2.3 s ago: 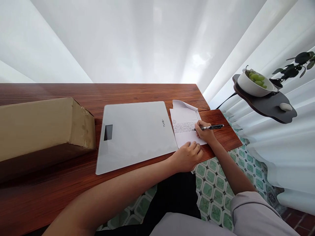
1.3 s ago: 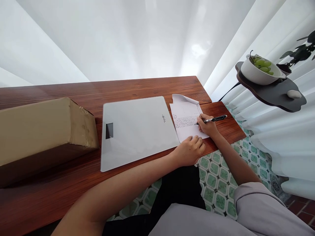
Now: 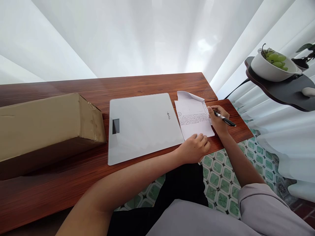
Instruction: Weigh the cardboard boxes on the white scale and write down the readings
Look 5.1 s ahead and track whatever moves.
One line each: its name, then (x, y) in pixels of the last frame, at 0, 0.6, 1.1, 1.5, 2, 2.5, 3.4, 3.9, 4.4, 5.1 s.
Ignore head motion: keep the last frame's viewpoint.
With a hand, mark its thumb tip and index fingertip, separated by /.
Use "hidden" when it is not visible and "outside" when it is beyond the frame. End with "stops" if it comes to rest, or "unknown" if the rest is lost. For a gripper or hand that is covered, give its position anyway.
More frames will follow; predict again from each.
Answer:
black pen: (223, 119) (200, 108) (198, 111) stops
left hand: (205, 151)/(204, 145) (205, 150)/(204, 145) (206, 150)/(205, 145) (208, 154)/(210, 149) (170, 160)/(178, 158) (131, 161)/(136, 164) (138, 171)/(136, 170) (118, 169)/(110, 178) (106, 164)/(97, 177) outside
right hand: (209, 108)/(209, 110) (207, 110)/(207, 106) (212, 107)/(207, 111) (209, 109)/(206, 115) (210, 108)/(209, 114) (215, 105)/(212, 114) (107, 120)/(126, 128) (93, 132)/(109, 138) (96, 140)/(106, 145) (96, 137)/(97, 133)

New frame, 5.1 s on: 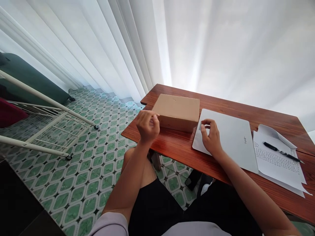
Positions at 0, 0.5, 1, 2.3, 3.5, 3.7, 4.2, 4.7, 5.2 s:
brown cardboard box: (176, 111) (176, 111) (175, 112) (175, 111) (195, 108) (208, 110) (235, 118) (243, 126) (242, 129)
left hand: (155, 116)/(159, 117) (150, 110)/(150, 103) (155, 111)/(154, 105) (155, 112)/(154, 104) (171, 111)/(169, 101) (183, 112)/(181, 103) (210, 116)/(207, 106) (216, 121)/(217, 114) (212, 123)/(214, 115)
right hand: (202, 125)/(202, 123) (201, 125)/(200, 116) (197, 127)/(195, 116) (193, 131)/(195, 115) (220, 131)/(225, 113) (232, 136)/(239, 118) (259, 147)/(271, 129) (268, 156)/(279, 137) (266, 158)/(274, 139)

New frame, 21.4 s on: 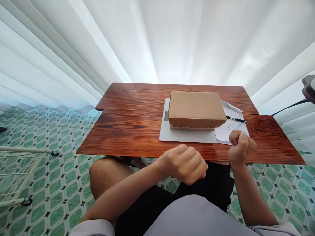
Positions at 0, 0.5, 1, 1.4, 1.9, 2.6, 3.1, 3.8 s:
brown cardboard box: (196, 110) (196, 110) (197, 110) (193, 110) (163, 105) (129, 114) (132, 115) (134, 115)
left hand: (203, 163)/(194, 166) (169, 115)/(163, 103) (172, 115)/(172, 106) (166, 114)/(167, 105) (131, 108)/(134, 99) (94, 107)/(100, 104) (101, 113)/(107, 112) (107, 116)/(110, 113)
right hand: (241, 133)/(236, 147) (230, 122)/(230, 112) (225, 119)/(222, 113) (222, 117)/(219, 111) (191, 112)/(188, 106) (156, 118)/(154, 112) (154, 122)/(154, 112) (155, 125)/(155, 115)

